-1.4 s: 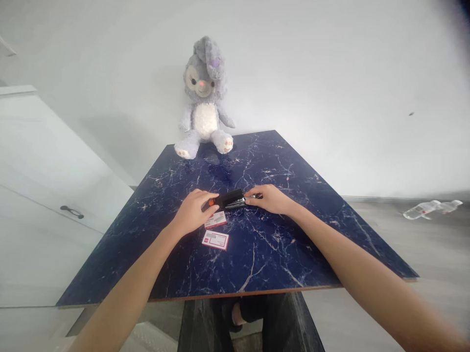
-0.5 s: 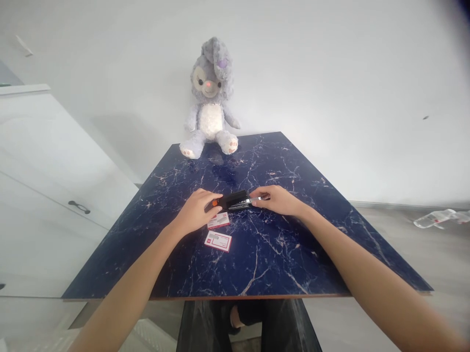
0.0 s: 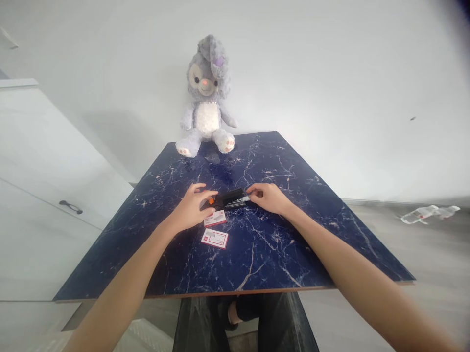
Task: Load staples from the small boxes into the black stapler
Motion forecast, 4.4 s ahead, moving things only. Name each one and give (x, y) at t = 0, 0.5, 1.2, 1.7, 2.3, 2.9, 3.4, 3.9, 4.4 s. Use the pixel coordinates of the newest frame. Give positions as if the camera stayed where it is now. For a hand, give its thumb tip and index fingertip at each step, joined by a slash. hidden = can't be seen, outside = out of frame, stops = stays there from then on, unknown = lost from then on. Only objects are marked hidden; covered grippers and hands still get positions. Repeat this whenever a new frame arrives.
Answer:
black stapler with orange button: (228, 199) (225, 201) (238, 198) (235, 197) stops
red and white staple box with bordered label: (214, 239) (214, 239) (214, 239) (214, 239) (214, 239) (214, 239) (214, 239) (214, 239) (221, 265)
red and white staple box: (214, 219) (214, 219) (214, 219) (214, 219) (214, 219) (214, 219) (221, 221) stops
red and white staple box: hidden hidden (200, 200) (214, 205) (211, 204) (214, 211) (222, 212) (221, 213) (224, 215)
left hand: (212, 210)/(216, 195) (212, 209)/(216, 191) (195, 191)/(191, 183) (212, 205)/(211, 197) (211, 214)/(213, 205) (216, 221)/(212, 215) (222, 225)/(220, 215) (216, 216)/(217, 194) (209, 264)/(222, 253)
right hand: (253, 197)/(247, 194) (245, 198)/(248, 200) (251, 189)/(242, 189) (247, 195)/(240, 185) (246, 201)/(237, 192) (244, 204)/(240, 201) (239, 225)/(235, 205) (239, 224)/(239, 209) (242, 224)/(245, 215)

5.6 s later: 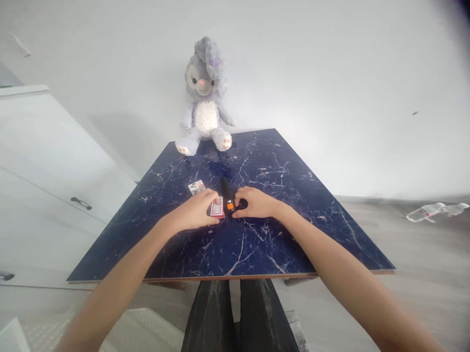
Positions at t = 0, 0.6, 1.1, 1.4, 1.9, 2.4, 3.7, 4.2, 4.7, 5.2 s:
black stapler with orange button: (228, 197) (226, 195) (223, 201) (223, 199) (223, 200) (222, 199) (294, 169) (294, 169) (290, 164) (214, 170)
red and white staple box with bordered label: (217, 206) (216, 200) (212, 204) (214, 202) (213, 203) (213, 203) (283, 171) (283, 171) (279, 171) (209, 179)
red and white staple box: (218, 216) (217, 210) (212, 213) (212, 214) (213, 215) (213, 215) (284, 181) (284, 181) (279, 178) (211, 188)
red and white staple box: (218, 213) (216, 208) (212, 212) (212, 211) (213, 211) (213, 211) (284, 177) (284, 177) (279, 175) (211, 184)
small white printed box: (196, 187) (196, 187) (196, 187) (196, 187) (204, 186) (213, 189) (276, 164) (276, 164) (276, 165) (208, 172)
left hand: (220, 223)/(216, 208) (217, 215)/(217, 198) (219, 217)/(224, 187) (219, 215)/(222, 192) (205, 190)/(207, 182) (210, 218)/(214, 187) (211, 180)/(211, 175) (216, 183)/(217, 179) (174, 182)/(177, 176) (159, 181)/(160, 176)
right hand: (234, 217)/(237, 208) (231, 214)/(226, 182) (228, 220)/(222, 182) (227, 221)/(222, 183) (226, 221)/(221, 185) (226, 220)/(221, 184) (221, 182)/(223, 168) (220, 185)/(221, 178) (291, 164)/(306, 160) (214, 172)/(219, 170)

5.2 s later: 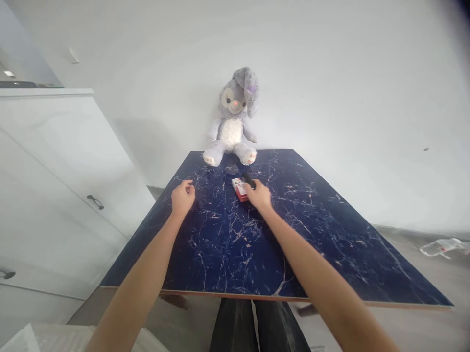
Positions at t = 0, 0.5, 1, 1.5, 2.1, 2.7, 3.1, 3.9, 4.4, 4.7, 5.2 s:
black stapler with orange button: (250, 182) (205, 189) (213, 190) (214, 189) (220, 188) (230, 184) stops
red and white staple box with bordered label: (241, 190) (196, 190) (195, 188) (191, 189) (193, 188) (188, 189) (189, 189) stops
red and white staple box: (242, 198) (195, 198) hidden hidden (203, 194) stops
red and white staple box: (242, 195) (196, 195) hidden hidden (197, 191) (197, 191) (197, 184) (226, 194) (223, 193) stops
small white printed box: (236, 183) (198, 182) stops
left hand: (192, 187)/(194, 182) (191, 188)/(192, 181) (199, 192)/(200, 191) (192, 189)/(191, 182) (194, 191)/(194, 187) (184, 190)/(186, 189) (196, 193)/(196, 183) (225, 205)/(219, 182) (217, 197)/(219, 188) (215, 196)/(215, 189) (214, 194)/(212, 188)
right hand: (247, 183)/(250, 182) (214, 186)/(212, 174) (235, 192)/(231, 183) (234, 194)/(229, 188) (251, 188)/(250, 186) (236, 196)/(233, 195) (235, 197)/(229, 197) (225, 195)/(227, 194) (231, 190)/(228, 192) (233, 190)/(228, 196) (232, 190)/(229, 189)

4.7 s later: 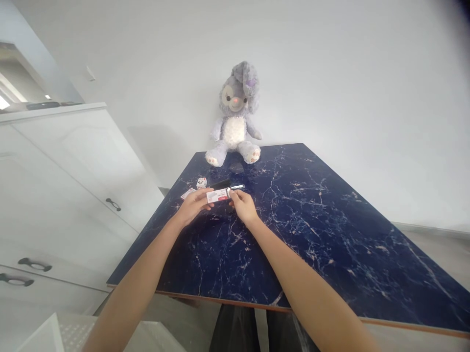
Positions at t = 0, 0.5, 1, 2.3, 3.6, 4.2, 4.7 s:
black stapler with orange button: (222, 185) (222, 185) (222, 185) (219, 191) (220, 194) (226, 197) (261, 224)
red and white staple box with bordered label: (188, 194) (188, 194) (188, 194) hidden hidden hidden (226, 231)
red and white staple box: (198, 197) (198, 197) (198, 197) (198, 197) (198, 197) (216, 212) (242, 228)
red and white staple box: (217, 196) (215, 196) (216, 201) (207, 213) (207, 213) (216, 226) (233, 258)
small white printed box: (201, 183) (201, 183) (201, 183) (201, 183) (201, 183) (214, 199) (245, 205)
left hand: (213, 199)/(214, 191) (211, 197)/(211, 191) (210, 201)/(212, 194) (207, 202)/(205, 190) (202, 190)/(204, 186) (217, 207)/(224, 204) (245, 205)/(249, 197)
right hand: (231, 191)/(227, 198) (229, 192)/(226, 191) (225, 197)/(227, 193) (240, 195)/(248, 182) (231, 200)/(233, 185) (233, 207)/(233, 180) (270, 222)/(264, 216)

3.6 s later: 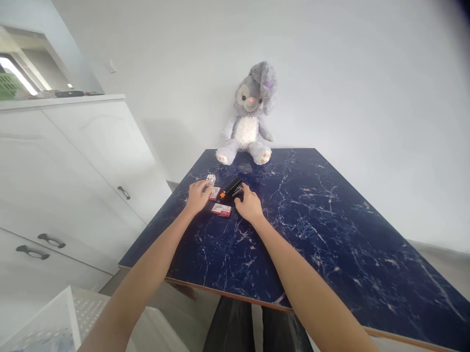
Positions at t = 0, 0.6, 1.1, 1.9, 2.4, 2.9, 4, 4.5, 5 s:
black stapler with orange button: (231, 191) (237, 195) (270, 223) (267, 203) (259, 202) (256, 206) (266, 208) stops
red and white staple box: (214, 194) (225, 208) (250, 226) (243, 223) (243, 223) (243, 223) (251, 197) (250, 197) (245, 194)
red and white staple box: (222, 210) (226, 221) (240, 253) stops
small white printed box: (211, 179) (223, 196) (256, 204) (259, 188) stops
left hand: (212, 186)/(214, 182) (225, 204)/(232, 202) (254, 204)/(258, 197) (250, 206)/(250, 199) (245, 201)/(245, 202) (242, 197)/(245, 197) (241, 187)/(250, 187) (246, 192)/(248, 190) (242, 190)/(243, 187)
right hand: (239, 199)/(242, 184) (241, 205)/(243, 179) (278, 223)/(272, 217) (276, 211)/(276, 205) (268, 210)/(266, 201) (265, 213)/(263, 214) (260, 207)/(262, 201) (260, 206)/(261, 192) (263, 207)/(260, 196)

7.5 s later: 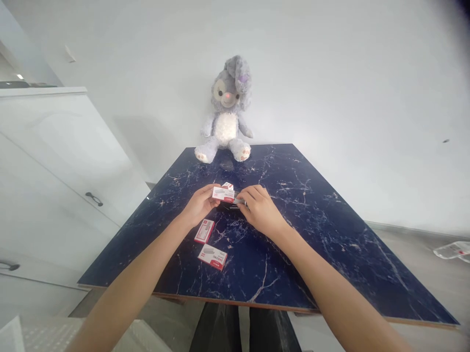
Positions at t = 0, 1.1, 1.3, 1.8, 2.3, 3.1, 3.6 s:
red and white staple box: (223, 195) (223, 194) (224, 192) (231, 195) (235, 217) (234, 223) (236, 227)
silver strip of staples: hidden (251, 183) (252, 188) (251, 186) (259, 186) (255, 191) (252, 200)
left hand: (217, 189)/(220, 187) (218, 191)/(220, 187) (218, 190)/(219, 187) (221, 193)/(225, 190) (232, 213)/(234, 211) (234, 222)/(236, 220) (223, 199)/(227, 195)
right hand: (241, 203)/(237, 201) (254, 185)/(251, 182) (254, 186)/(250, 186) (249, 189)/(246, 187) (257, 186)/(254, 181) (255, 193)/(254, 189) (252, 201)/(251, 200)

